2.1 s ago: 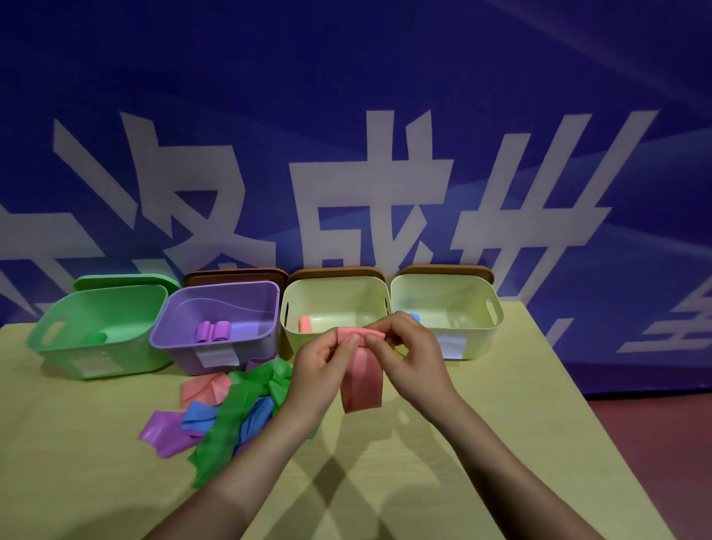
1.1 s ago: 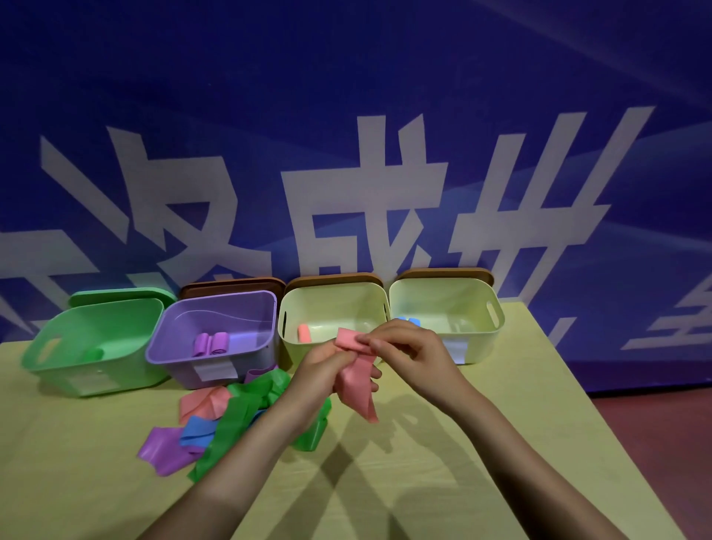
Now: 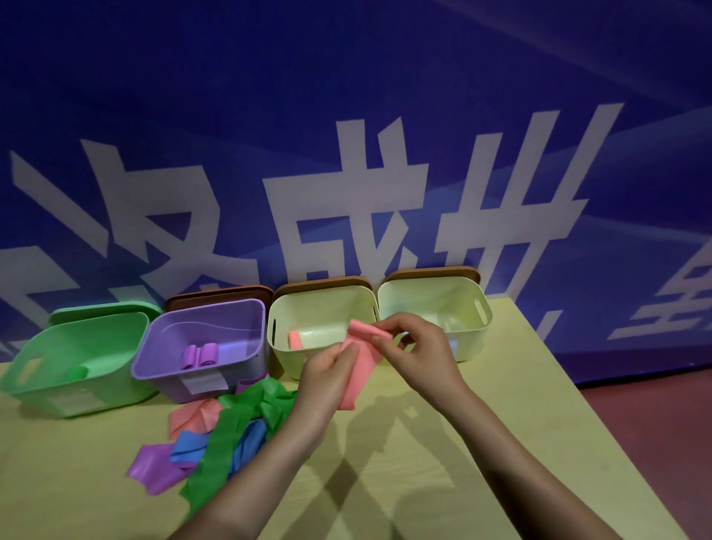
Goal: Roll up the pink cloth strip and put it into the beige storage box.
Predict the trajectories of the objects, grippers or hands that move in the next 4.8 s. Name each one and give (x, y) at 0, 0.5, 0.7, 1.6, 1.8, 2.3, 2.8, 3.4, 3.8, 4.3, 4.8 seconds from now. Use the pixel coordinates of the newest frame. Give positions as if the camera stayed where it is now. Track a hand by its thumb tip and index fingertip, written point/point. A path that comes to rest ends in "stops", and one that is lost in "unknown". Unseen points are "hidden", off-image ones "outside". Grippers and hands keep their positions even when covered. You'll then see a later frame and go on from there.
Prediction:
pink cloth strip: (360, 359) (350, 361) (351, 360) (318, 366) (319, 373) (322, 379) (318, 355) (340, 346) (328, 350) (339, 351) (322, 342)
left hand: (355, 340)/(367, 357) (344, 333)/(360, 342) (347, 337)/(361, 341) (313, 343)/(333, 349) (310, 347)/(324, 346) (319, 362)/(333, 358) (301, 341)/(331, 349) (329, 352)/(345, 357) (322, 353)/(337, 347) (329, 351)/(347, 348) (310, 343)/(327, 337)
right hand: (373, 335)/(370, 330) (365, 338)/(355, 321) (365, 347)/(357, 341) (338, 351)/(326, 335) (338, 361)/(319, 342) (331, 365)/(324, 371) (327, 351)/(312, 332) (343, 350)/(339, 347) (340, 358)/(333, 339) (339, 353)/(345, 356) (330, 344)/(322, 338)

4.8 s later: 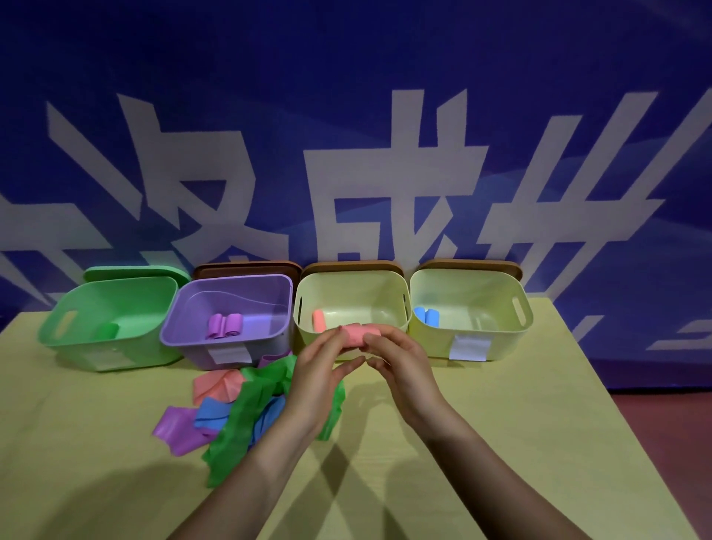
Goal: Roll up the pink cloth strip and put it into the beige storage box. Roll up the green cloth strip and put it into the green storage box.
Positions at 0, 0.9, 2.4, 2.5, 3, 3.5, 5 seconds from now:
pink cloth strip: (358, 335) (340, 300) (326, 323) stops
green cloth strip: (240, 424) (240, 424) (240, 424) (240, 424) (240, 424) (240, 424) (264, 400)
left hand: (344, 334)/(362, 329) (301, 283)/(305, 276) (290, 296)/(296, 282) (291, 296)/(296, 282) (291, 294)/(298, 283) (289, 319)/(297, 307) (234, 370)/(246, 366)
right hand: (365, 338)/(357, 330) (342, 295)/(338, 299) (326, 308)/(333, 312) (326, 308)/(334, 314) (332, 300)/(342, 318) (354, 313)/(347, 319) (256, 369)/(255, 369)

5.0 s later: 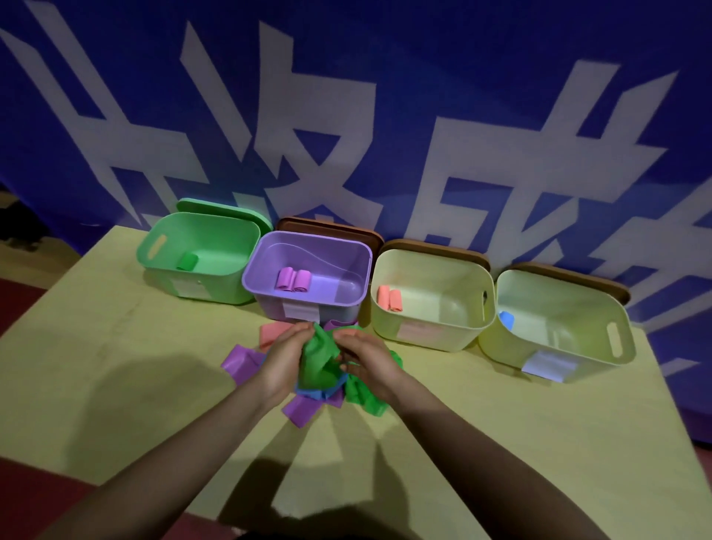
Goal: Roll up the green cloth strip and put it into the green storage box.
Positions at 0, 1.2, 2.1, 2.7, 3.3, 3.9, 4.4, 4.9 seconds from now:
green cloth strip: (319, 361) (270, 311) (253, 275) (251, 280) (236, 282) (192, 281) (228, 291) (267, 345)
left hand: (312, 333)/(324, 331) (153, 284)/(165, 282) (28, 203)/(44, 213) (4, 199)/(78, 204) outside/(22, 188) outside outside (124, 275)/(132, 283)
right hand: (334, 337)/(335, 338) (185, 288)/(171, 257) (38, 192)/(34, 194) (51, 229)/(56, 244) (87, 297)/(86, 303) (125, 334)/(132, 341) (180, 345)/(172, 349) (246, 370)/(237, 387)

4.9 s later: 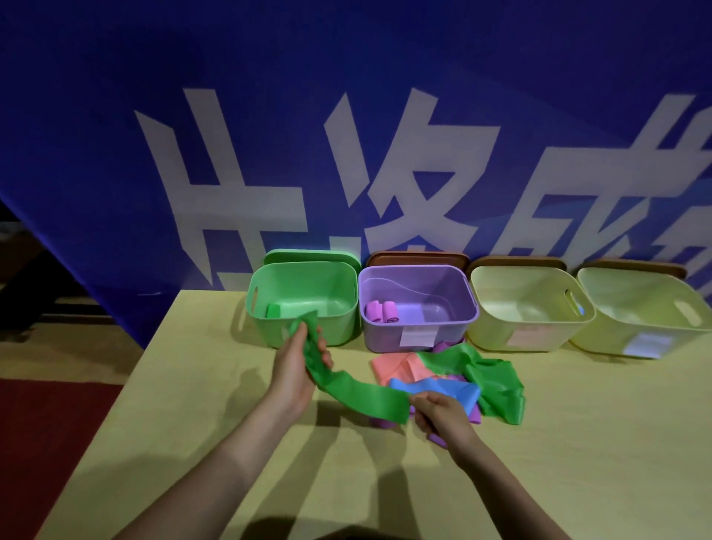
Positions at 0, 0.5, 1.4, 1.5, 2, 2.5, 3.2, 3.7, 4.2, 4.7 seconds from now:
green cloth strip: (343, 387) (373, 406) (457, 394) (474, 392) (554, 417) (590, 383) (550, 356) (418, 366) (310, 385) (322, 339)
left hand: (305, 323)/(320, 328) (388, 349)/(403, 372) (446, 348)/(468, 347) (460, 348)/(482, 350) (539, 355)/(560, 355) (608, 334)/(563, 356) (536, 319)/(545, 332) (418, 314)/(417, 333) (307, 323)/(305, 348) (320, 311)/(333, 314)
right hand: (410, 399)/(417, 415) (403, 350)/(404, 350) (479, 347)/(467, 342) (498, 348)/(486, 343) (570, 352)/(564, 340) (591, 344)/(602, 353) (547, 328)/(567, 342) (420, 313)/(438, 338) (315, 329)/(330, 351) (330, 310)/(329, 306)

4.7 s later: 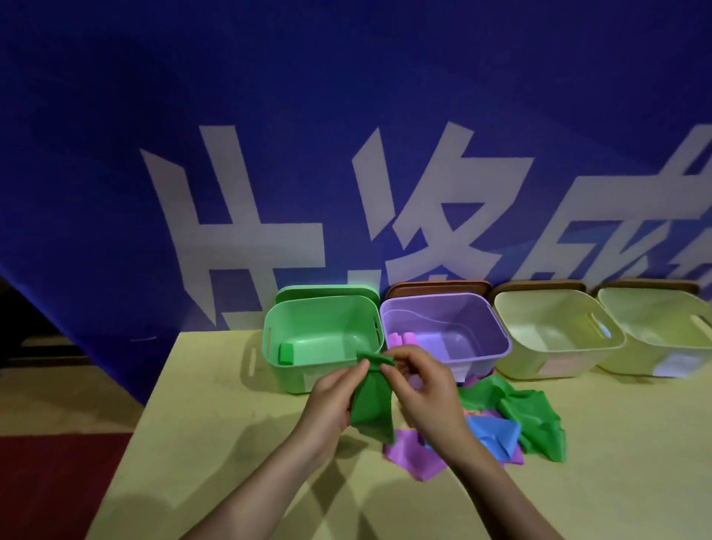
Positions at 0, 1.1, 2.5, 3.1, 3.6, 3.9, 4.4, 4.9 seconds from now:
green cloth strip: (373, 399) (384, 457) (420, 423) (388, 482) (376, 511) (378, 515) (424, 454) (410, 432)
left hand: (364, 364)/(377, 365) (387, 396)/(386, 412) (401, 383)/(415, 381) (388, 420)/(379, 432) (366, 447)/(388, 444) (355, 449)/(390, 445) (408, 421)/(421, 424) (398, 375)/(396, 408)
right hand: (381, 365)/(380, 361) (400, 401)/(410, 415) (436, 374)/(417, 364) (394, 427)/(399, 433) (387, 447)/(378, 443) (390, 461)/(376, 445) (426, 422)/(420, 414) (411, 387)/(421, 391)

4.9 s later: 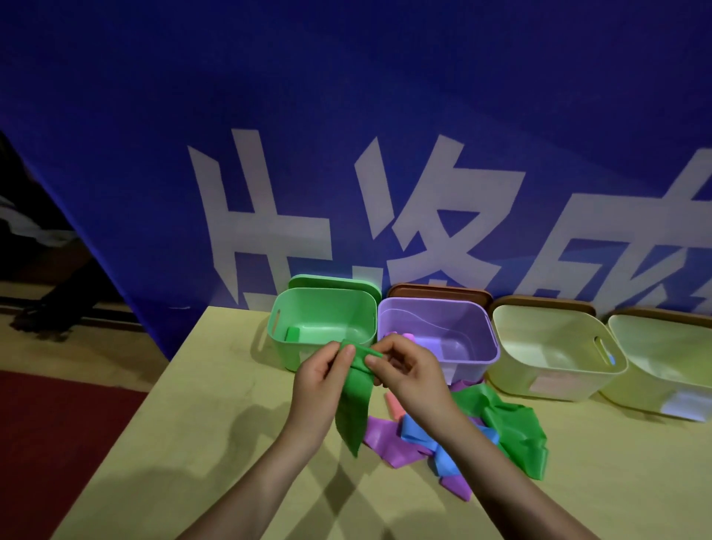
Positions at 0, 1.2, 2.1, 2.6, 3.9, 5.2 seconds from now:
green cloth strip: (356, 394) (285, 411) (331, 391) (336, 386) (326, 397) (311, 383)
left hand: (354, 345)/(348, 372) (276, 377)/(295, 379) (325, 355)/(344, 362) (330, 352)/(345, 347) (329, 366)/(322, 383) (302, 354)/(320, 356)
right hand: (366, 359)/(371, 361) (296, 384)/(292, 372) (342, 358)/(341, 360) (343, 354)/(343, 346) (339, 379)/(345, 379) (328, 364)/(320, 349)

